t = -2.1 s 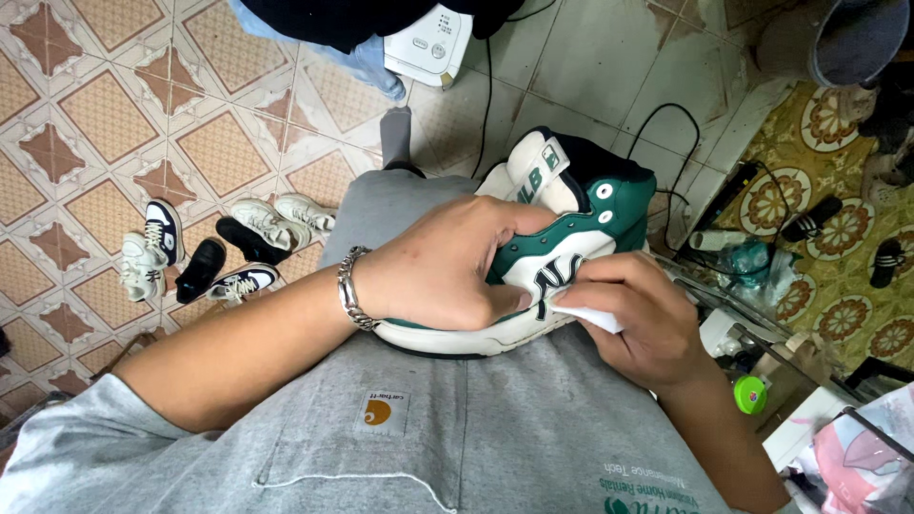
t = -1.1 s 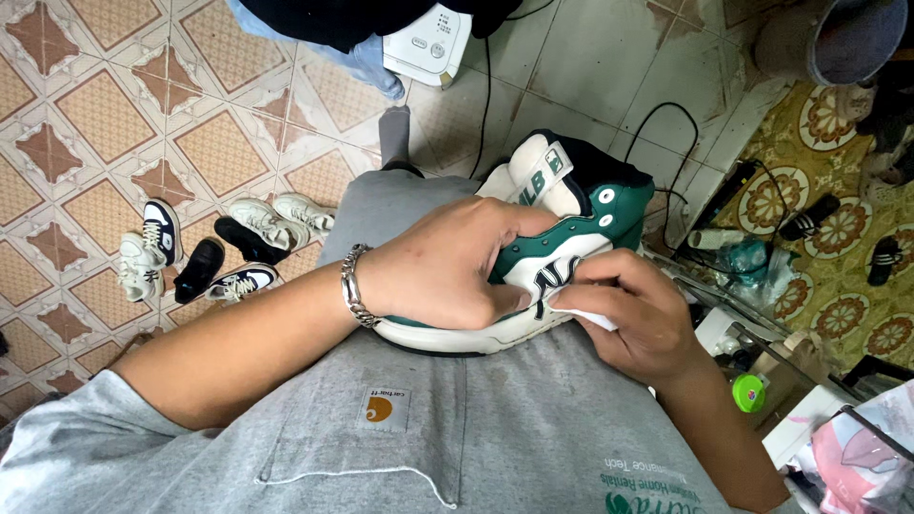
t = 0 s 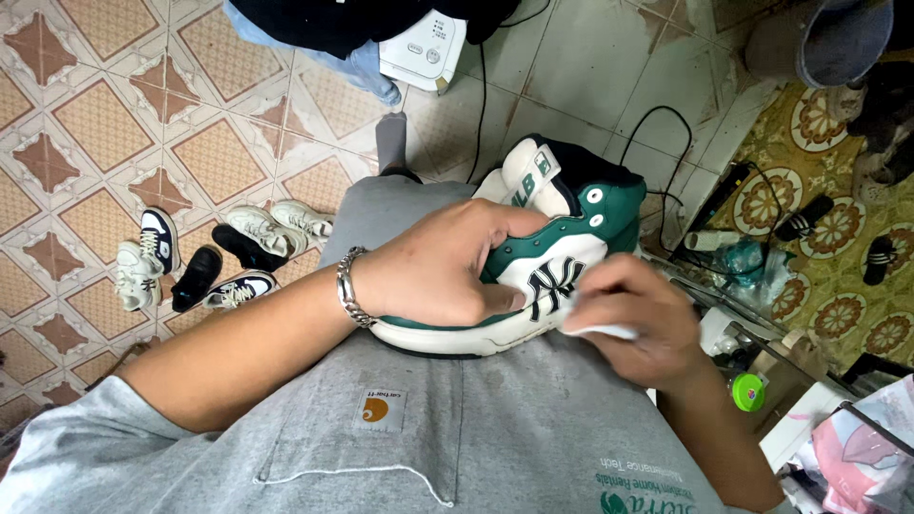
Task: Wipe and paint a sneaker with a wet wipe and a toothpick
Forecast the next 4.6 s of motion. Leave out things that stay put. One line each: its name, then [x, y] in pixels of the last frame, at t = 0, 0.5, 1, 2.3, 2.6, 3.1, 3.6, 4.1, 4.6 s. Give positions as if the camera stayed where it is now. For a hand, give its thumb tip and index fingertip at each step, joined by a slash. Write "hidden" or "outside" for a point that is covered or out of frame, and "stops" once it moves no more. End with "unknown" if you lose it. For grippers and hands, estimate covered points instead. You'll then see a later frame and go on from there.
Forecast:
green and white sneaker: [543, 260] [546, 250] [548, 246] [560, 243] [562, 246] stops
white wet wipe: [600, 326] [680, 300] [662, 315] [591, 327] [588, 326] stops
left hand: [519, 300]/[541, 277] [528, 292]/[559, 264] [531, 287]/[571, 258] [511, 306]/[536, 277] [510, 310]/[531, 284] [509, 313]/[516, 290] [506, 315]/[513, 289] [505, 315]/[524, 292] [502, 316]/[524, 292]
right hand: [573, 330]/[562, 325] [692, 306]/[708, 306] [673, 326]/[696, 330] [578, 317]/[577, 302] [574, 315]/[573, 302] [576, 316]/[570, 303] [585, 318]/[572, 306] [585, 320]/[569, 309] [594, 317]/[567, 305]

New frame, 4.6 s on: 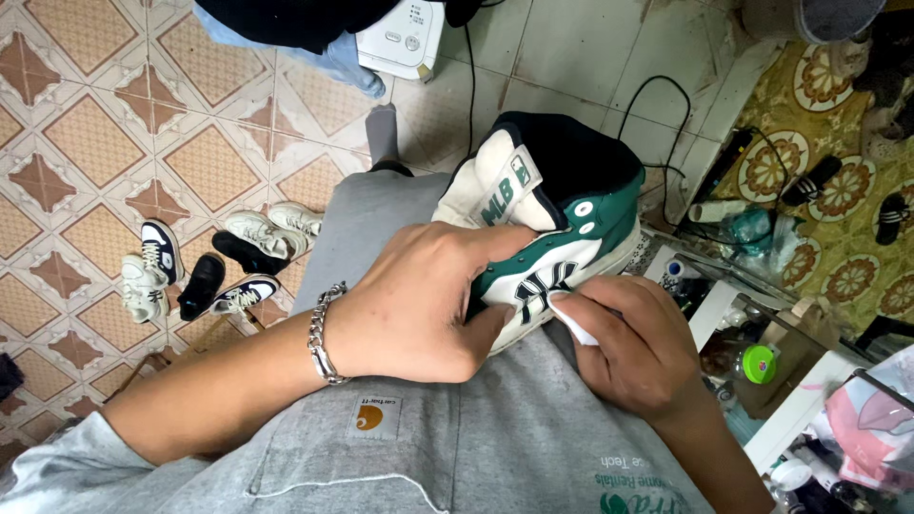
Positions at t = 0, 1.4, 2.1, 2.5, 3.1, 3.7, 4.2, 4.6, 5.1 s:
green and white sneaker: [547, 243] [518, 229] [515, 231] [515, 227] [525, 221] stops
white wet wipe: [573, 318] [659, 308] [556, 305] [550, 302] [550, 300] [543, 303] [533, 306] [574, 309] [628, 289]
left hand: [489, 315]/[509, 289] [504, 268]/[498, 248] [492, 273]/[488, 255] [485, 271]/[509, 246] [494, 272]/[509, 254] [492, 279]/[516, 259] [486, 276]/[514, 259] [486, 274]/[492, 257] [495, 272]/[525, 235]
right hand: [586, 308]/[558, 297] [678, 271]/[697, 300] [553, 292]/[544, 287] [567, 288]/[541, 285] [569, 292]/[543, 286] [560, 289]/[536, 287] [556, 294]/[527, 291] [580, 304]/[567, 299] [607, 272]/[620, 267]

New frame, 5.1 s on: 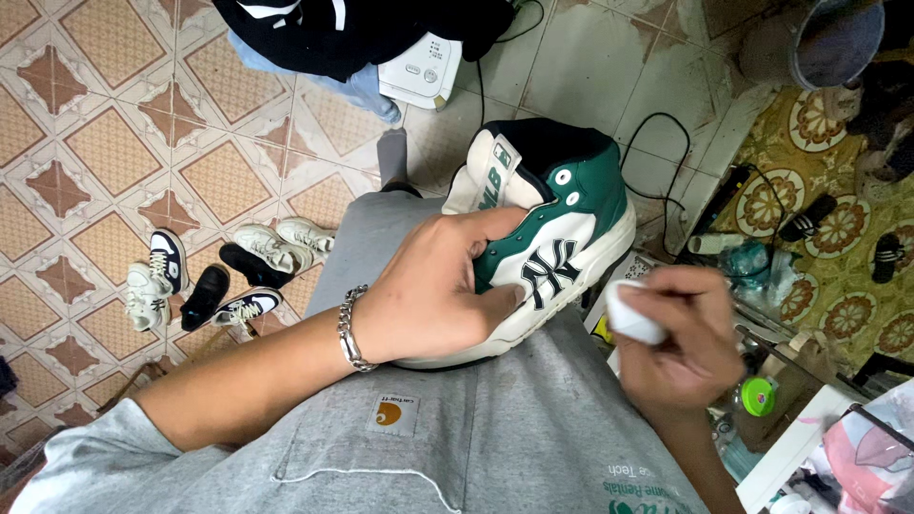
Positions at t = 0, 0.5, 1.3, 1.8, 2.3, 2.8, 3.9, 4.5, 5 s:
green and white sneaker: [541, 240] [545, 236] [544, 237] [544, 239] [542, 238] [541, 234] [510, 226] [261, 177] [21, 177]
white wet wipe: [631, 313] [590, 306] [564, 308] [578, 303] [577, 316] [556, 321] [554, 297] outside hidden
left hand: [511, 292]/[538, 259] [513, 287]/[537, 262] [512, 286]/[518, 267] [515, 289]/[536, 264] [516, 288]/[547, 255] [519, 283]/[537, 254] [502, 261]/[506, 223] [271, 207]/[260, 179] [43, 205]/[37, 181]
right hand: [612, 296]/[624, 292] [578, 298]/[614, 308] [577, 297]/[582, 336] [587, 289]/[611, 318] [567, 304]/[602, 331] [551, 299]/[587, 352] [560, 291]/[543, 279] unknown

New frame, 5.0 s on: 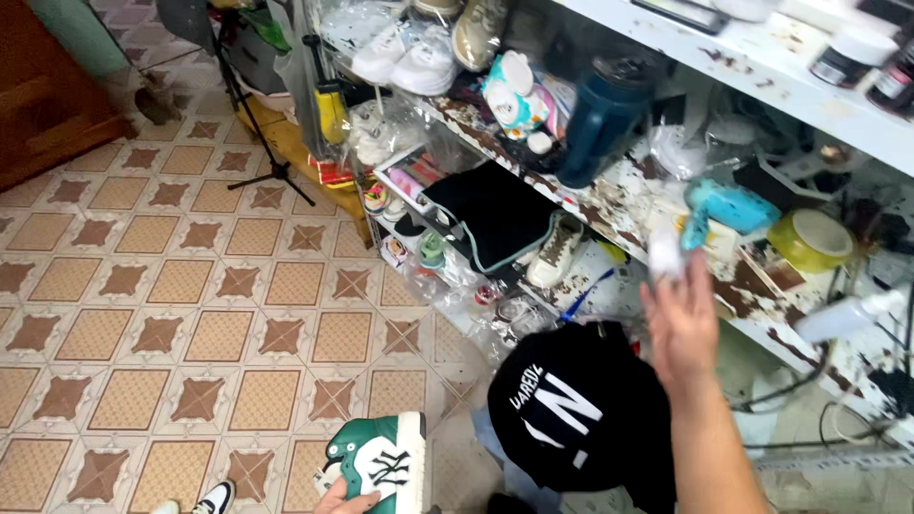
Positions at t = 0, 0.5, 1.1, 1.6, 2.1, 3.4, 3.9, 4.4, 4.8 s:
green and white sneaker: [378, 464] [335, 336] [275, 265] [238, 132] hidden [224, 43] [239, 46] [258, 50] [265, 52]
small clear bag of toothpicks: hidden hidden [389, 33] [389, 33] [387, 27] [203, 35] [219, 53] [244, 61] [252, 66]
left hand: [382, 493]/[376, 468] [337, 362]/[330, 337] [256, 275]/[255, 266] [223, 132]/[238, 133] unknown
right hand: [663, 286]/[696, 251] [420, 341]/[413, 333] [341, 142]/[345, 139] [354, 25]/[367, 7] [385, 31]/[382, 30] [200, 9]/[200, 18] [215, 42]/[219, 40] [242, 48]/[243, 49] [250, 50]/[253, 55]

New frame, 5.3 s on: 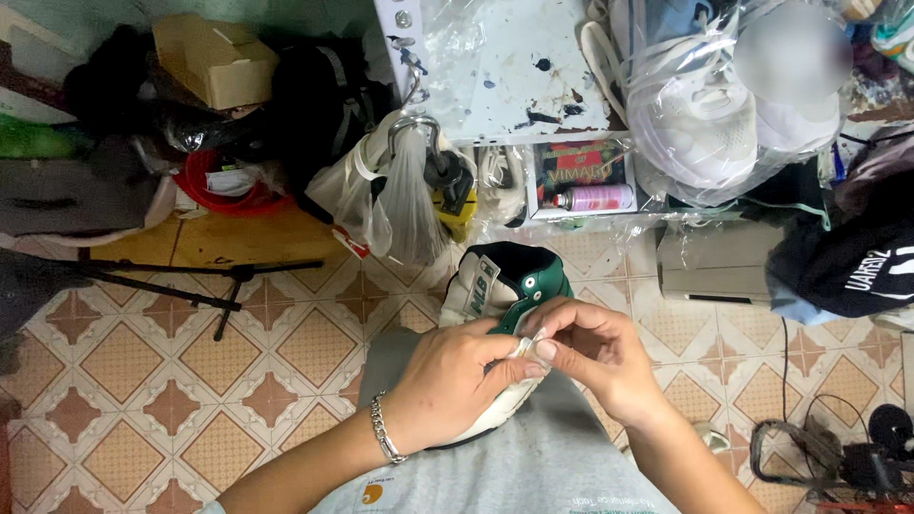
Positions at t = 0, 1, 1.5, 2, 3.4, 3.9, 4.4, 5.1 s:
green and white sneaker: [506, 307] [436, 384] [510, 404] [566, 419] outside outside outside outside
small clear bag of toothpicks: [523, 348] [478, 301] [543, 35] [543, 35] hidden hidden hidden hidden
left hand: [537, 365]/[498, 374] [446, 427]/[450, 389] unknown
right hand: [541, 346]/[541, 340] [502, 287]/[495, 288] [567, 156]/[573, 133] outside outside outside outside outside

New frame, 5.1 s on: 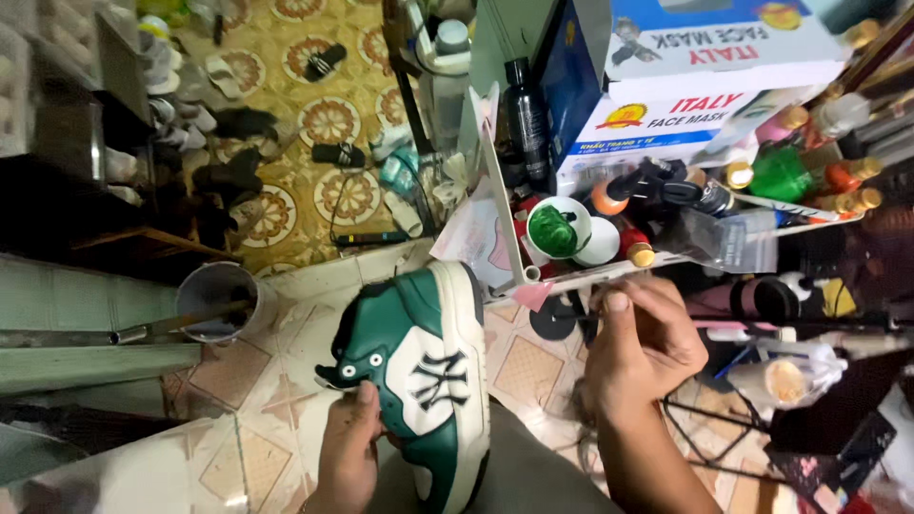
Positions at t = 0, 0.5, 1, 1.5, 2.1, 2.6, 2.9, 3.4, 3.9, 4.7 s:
green and white sneaker: [421, 378] [398, 284] [375, 273] [381, 275] [371, 293] [367, 258] [366, 222] [354, 204] [370, 218] [395, 261]
wooden toothpick: [596, 291] [583, 253] [574, 246] [573, 245] [576, 248] [572, 320] [464, 318] [387, 291] [382, 289] [419, 313]
left hand: [370, 385]/[367, 432] [349, 268]/[313, 316] [330, 242]/[284, 259] [321, 252]/[294, 279] [306, 275]/[284, 307] [313, 257]/[328, 273] [332, 235]/[297, 247] [301, 240]/[244, 211] [311, 266]/[331, 252] [323, 330]/[351, 321]
right hand: [616, 297]/[628, 289] [608, 263]/[615, 266] [597, 253]/[605, 262] [589, 251]/[596, 256] [601, 255]/[611, 261] [610, 333]/[611, 321] [497, 333]/[500, 320] [393, 305]/[397, 313] [395, 305]/[402, 316] [437, 323]/[440, 345]

